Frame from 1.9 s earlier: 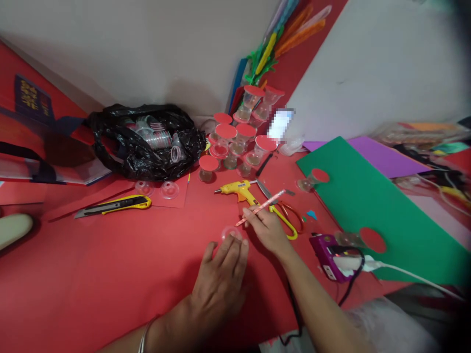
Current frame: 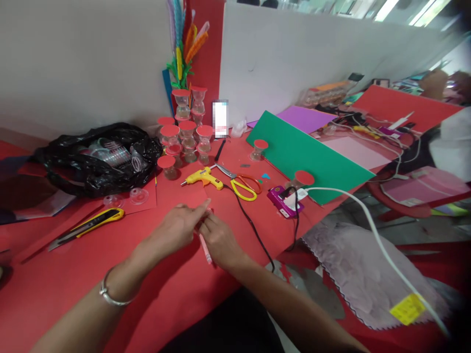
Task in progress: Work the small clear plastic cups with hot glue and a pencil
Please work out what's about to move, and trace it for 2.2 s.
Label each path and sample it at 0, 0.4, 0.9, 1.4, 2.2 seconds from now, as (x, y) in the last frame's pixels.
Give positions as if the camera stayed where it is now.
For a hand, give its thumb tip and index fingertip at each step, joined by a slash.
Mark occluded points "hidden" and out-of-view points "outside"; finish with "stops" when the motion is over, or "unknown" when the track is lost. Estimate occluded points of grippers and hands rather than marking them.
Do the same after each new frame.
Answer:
pink patterned pencil: (203, 243) (244, 248) (260, 243) (199, 250) (148, 293)
small clear plastic cup: (207, 210) (204, 216) (208, 234) (138, 288) (128, 287)
left hand: (189, 223)/(212, 205) (204, 218)/(213, 209) (208, 237)/(207, 233) (137, 293)/(127, 272) (118, 327)/(131, 311)
right hand: (199, 229)/(194, 235) (222, 234)/(216, 239) (228, 230)/(225, 232) (171, 246)/(167, 252) (129, 292)/(138, 284)

